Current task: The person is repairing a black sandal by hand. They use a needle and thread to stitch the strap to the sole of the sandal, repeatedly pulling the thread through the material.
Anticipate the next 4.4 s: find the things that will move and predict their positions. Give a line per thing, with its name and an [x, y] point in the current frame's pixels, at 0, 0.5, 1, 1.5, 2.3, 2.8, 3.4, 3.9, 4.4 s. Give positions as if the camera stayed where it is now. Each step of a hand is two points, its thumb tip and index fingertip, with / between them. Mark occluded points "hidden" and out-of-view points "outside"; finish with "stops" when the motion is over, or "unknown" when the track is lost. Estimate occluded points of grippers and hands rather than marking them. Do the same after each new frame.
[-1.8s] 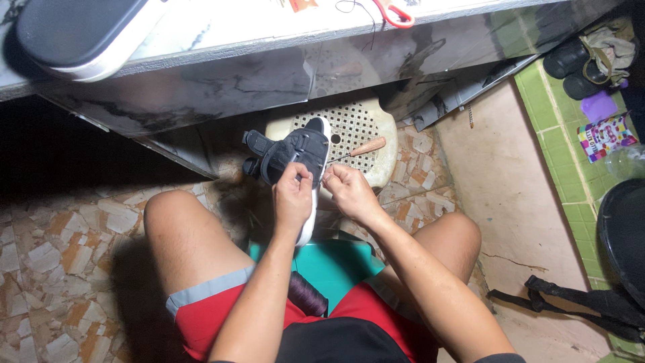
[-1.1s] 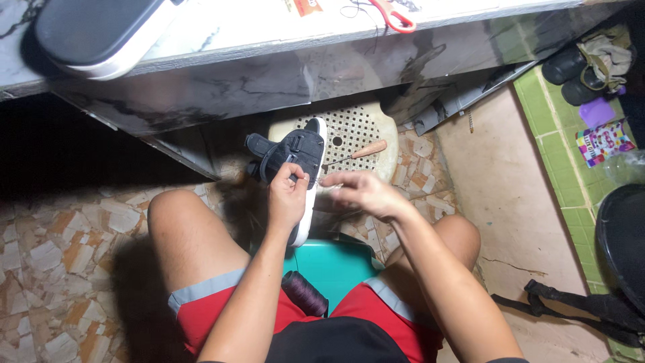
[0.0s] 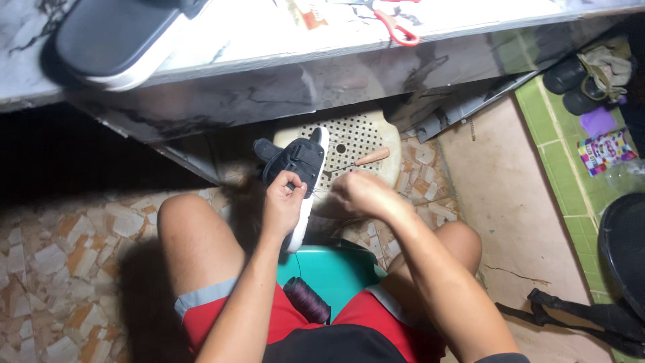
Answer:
dark sewing thread: [326, 188] [329, 190] [332, 177] [326, 188] [297, 199] [306, 205] [327, 180] stops
left hand: [305, 186]/[301, 188] [313, 192]/[311, 193] [311, 185]/[309, 186] [299, 196]/[289, 187] [282, 206]/[282, 199] [295, 205]/[293, 203] [304, 213]/[295, 196] [304, 202]/[301, 190] [306, 187]/[303, 181]
right hand: [336, 195]/[339, 194] [346, 142]/[349, 145] [340, 164]/[340, 165] [332, 186]/[332, 194] [330, 177]/[334, 187] [334, 176]/[336, 186] [329, 177]/[330, 190] stops

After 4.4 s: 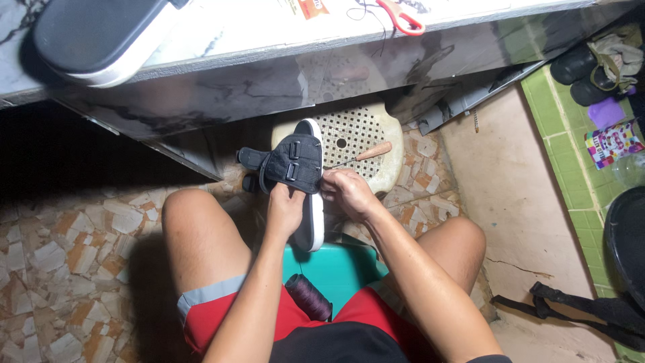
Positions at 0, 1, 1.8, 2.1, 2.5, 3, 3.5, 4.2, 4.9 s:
left hand: [304, 182]/[301, 176] [305, 183]/[301, 173] [287, 184]/[287, 177] [302, 185]/[299, 182] [305, 180]/[304, 182] [297, 182]/[297, 178] [303, 178]/[301, 175] [292, 183]/[295, 179] [292, 184]/[293, 177]

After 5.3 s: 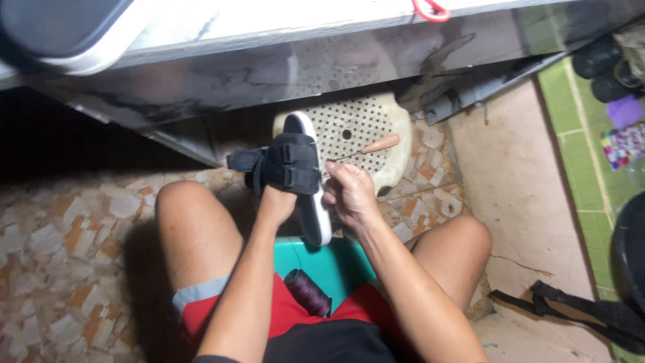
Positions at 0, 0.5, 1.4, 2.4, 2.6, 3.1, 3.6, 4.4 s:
black sandal with white sole: [300, 174] [304, 173] [302, 171] [323, 168] [321, 170] [317, 172] [306, 178] [311, 170]
dark sewing thread: [326, 173] [328, 180] hidden hidden hidden hidden [329, 189] hidden
left hand: [302, 179]/[301, 165] [298, 176]/[297, 167] [306, 170]/[304, 156] [326, 192]/[318, 184] [329, 195]/[320, 184] [327, 186]/[313, 188] [301, 189]/[302, 185] [304, 176]/[304, 183]
right hand: [329, 165]/[339, 179] [332, 176]/[344, 189] [315, 190]/[333, 190] [327, 181]/[350, 177] [354, 166]/[346, 179] [352, 169]/[345, 188] [329, 184]/[340, 200] [356, 166]/[341, 177]

